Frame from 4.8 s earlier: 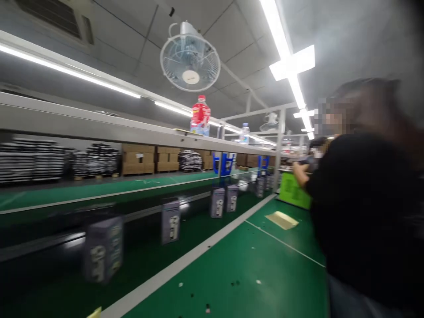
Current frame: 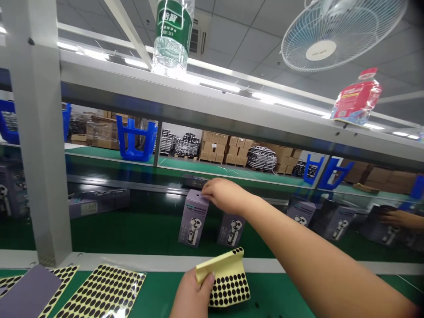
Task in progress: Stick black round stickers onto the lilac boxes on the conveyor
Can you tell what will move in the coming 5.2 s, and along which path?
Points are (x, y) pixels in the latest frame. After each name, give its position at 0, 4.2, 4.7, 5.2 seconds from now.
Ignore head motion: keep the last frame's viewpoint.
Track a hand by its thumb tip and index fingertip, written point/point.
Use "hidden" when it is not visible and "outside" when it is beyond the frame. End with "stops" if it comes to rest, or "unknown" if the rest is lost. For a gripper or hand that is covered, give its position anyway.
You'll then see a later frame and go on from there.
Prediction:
yellow sheet of black round stickers: (225, 279) hidden hidden (304, 316)
lilac fan box: hidden (82, 216) (82, 216) (201, 240)

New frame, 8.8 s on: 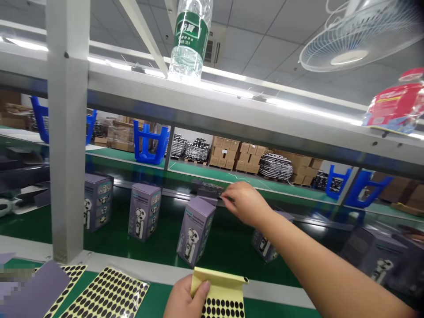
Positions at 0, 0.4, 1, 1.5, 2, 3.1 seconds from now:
yellow sheet of black round stickers: (222, 295) (221, 296) (222, 298) (225, 306) outside outside
left hand: (214, 276)/(213, 286) (210, 273)/(212, 281) (210, 275)/(214, 282) (216, 281)/(217, 285) (220, 290)/(223, 299) (225, 302)/outside
right hand: (224, 198)/(223, 202) (228, 208)/(225, 211) (252, 267)/(249, 278) (239, 213)/(235, 217) (229, 292)/(235, 305) (227, 303)/(227, 312)

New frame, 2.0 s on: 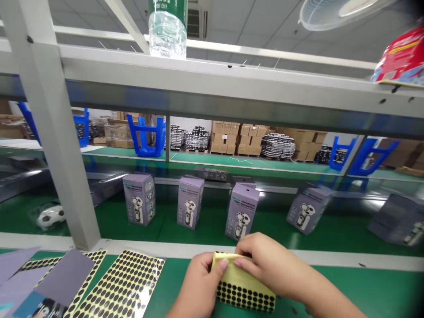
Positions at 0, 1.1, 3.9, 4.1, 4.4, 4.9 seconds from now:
yellow sheet of black round stickers: (242, 284) (247, 307) (222, 281) stops
lilac fan box: (106, 190) (106, 190) hidden (162, 194) (167, 192) (193, 221)
soccer-ball handheld fan with black strap: hidden (101, 206) hidden (150, 201) (152, 200) (157, 195)
left hand: (228, 258)/(232, 266) (234, 267)/(231, 292) unknown
right hand: (236, 260)/(242, 269) (235, 268)/(235, 275) unknown

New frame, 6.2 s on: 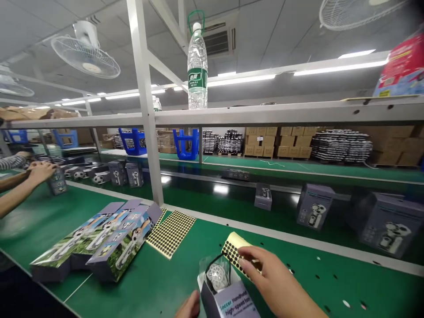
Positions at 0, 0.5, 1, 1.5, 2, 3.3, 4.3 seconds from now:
lilac fan box: (249, 301) (247, 275) (256, 280) (251, 288) (242, 285) (276, 311) (273, 307)
soccer-ball handheld fan with black strap: (224, 248) (226, 223) (238, 250) (231, 246) (233, 245) hidden hidden
right hand: (237, 266)/(231, 258) (246, 265)/(249, 226) (250, 229)/(247, 214) (250, 253)/(245, 261) (248, 268)/(239, 258) outside/(269, 287) (282, 302)/(257, 279)

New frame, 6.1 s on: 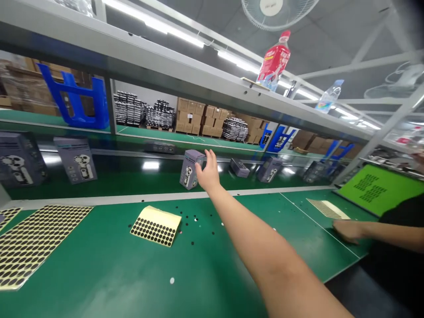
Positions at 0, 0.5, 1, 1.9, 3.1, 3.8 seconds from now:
yellow sheet of black round stickers: (156, 226) (160, 226) (163, 210) (159, 220) (150, 206) (124, 211)
lilac fan box: (191, 170) (206, 163) stops
right hand: (198, 165)/(205, 151) (170, 230)/(178, 224) (179, 218)/(181, 219) (177, 218)/(174, 212) (225, 165)/(224, 169) (165, 210)/(162, 216)

